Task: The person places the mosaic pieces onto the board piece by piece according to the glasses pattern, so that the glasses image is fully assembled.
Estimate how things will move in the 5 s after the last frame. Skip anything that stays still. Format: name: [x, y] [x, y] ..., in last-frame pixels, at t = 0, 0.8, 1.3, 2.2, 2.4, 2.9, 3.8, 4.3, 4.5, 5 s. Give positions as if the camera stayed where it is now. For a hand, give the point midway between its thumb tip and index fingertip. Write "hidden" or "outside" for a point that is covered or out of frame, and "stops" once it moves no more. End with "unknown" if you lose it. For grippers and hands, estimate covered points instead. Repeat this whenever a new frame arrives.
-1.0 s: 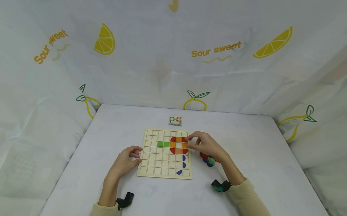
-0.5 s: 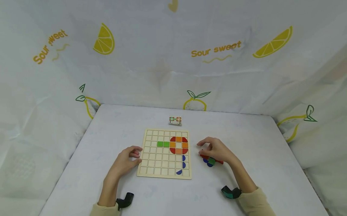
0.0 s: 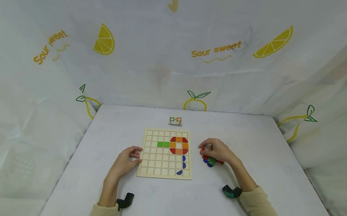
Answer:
red quarter-circle tile: [203, 149] [203, 147] [201, 144] [177, 136] [170, 136] [162, 137] stops
right hand: [204, 151] [205, 150] [203, 146] [179, 138] [172, 139] [165, 140] [168, 138] [180, 137] [188, 139] [207, 144]

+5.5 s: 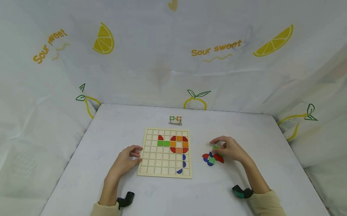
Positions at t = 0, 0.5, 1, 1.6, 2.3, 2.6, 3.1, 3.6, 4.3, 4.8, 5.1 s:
lime green square tile: [215, 148] [216, 147] [215, 147] [200, 139] [173, 135] [161, 135] [155, 137] stops
right hand: [216, 148] [219, 148] [218, 148] [203, 141] [175, 137] [164, 137] [158, 139] [158, 140] [161, 139] [174, 139] [187, 142]

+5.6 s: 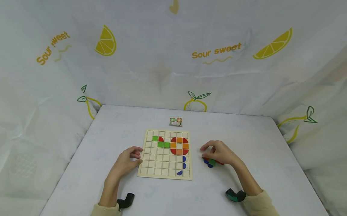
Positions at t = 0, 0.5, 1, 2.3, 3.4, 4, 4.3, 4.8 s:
red quarter-circle tile: [205, 158] [206, 156] [206, 154] [187, 142] [152, 138] stops
right hand: [206, 154] [208, 157] [209, 156] [190, 145] [155, 140] [152, 140] stops

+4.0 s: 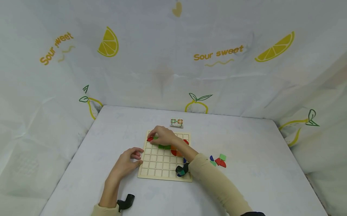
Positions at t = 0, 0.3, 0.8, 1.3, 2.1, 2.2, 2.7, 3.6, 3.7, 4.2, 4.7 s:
mint green square tile: [213, 163] [213, 163] [213, 163] [213, 163] [213, 163] [213, 163] [213, 163] [213, 164] [213, 163] [213, 164] [207, 157]
right hand: [153, 141] [153, 141] [152, 141] [153, 141] [169, 143] [174, 143] [198, 148] [216, 166] [216, 166] [217, 166] [211, 159]

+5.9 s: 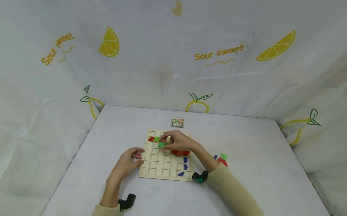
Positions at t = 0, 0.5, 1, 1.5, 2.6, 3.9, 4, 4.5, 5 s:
mint green square tile: [161, 145] [151, 145] stops
red quarter-circle tile: [220, 160] [220, 160] [220, 160] [220, 160] [220, 160] [218, 163] [218, 163] [217, 164] [209, 159]
right hand: [164, 146] [154, 146] [153, 147] [155, 148] [191, 151] [222, 166] [222, 166] [221, 166] [213, 161]

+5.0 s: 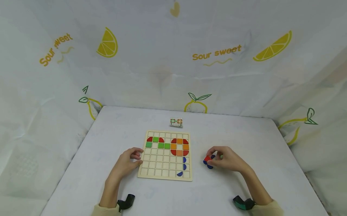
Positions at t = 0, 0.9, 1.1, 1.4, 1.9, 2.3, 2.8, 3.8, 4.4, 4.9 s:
red quarter-circle tile: [208, 158] [172, 147] [165, 147] [154, 147] [148, 149] stops
right hand: [212, 161] [175, 148] [168, 148] [160, 148] [153, 149] [151, 150] [150, 152] [154, 152] stops

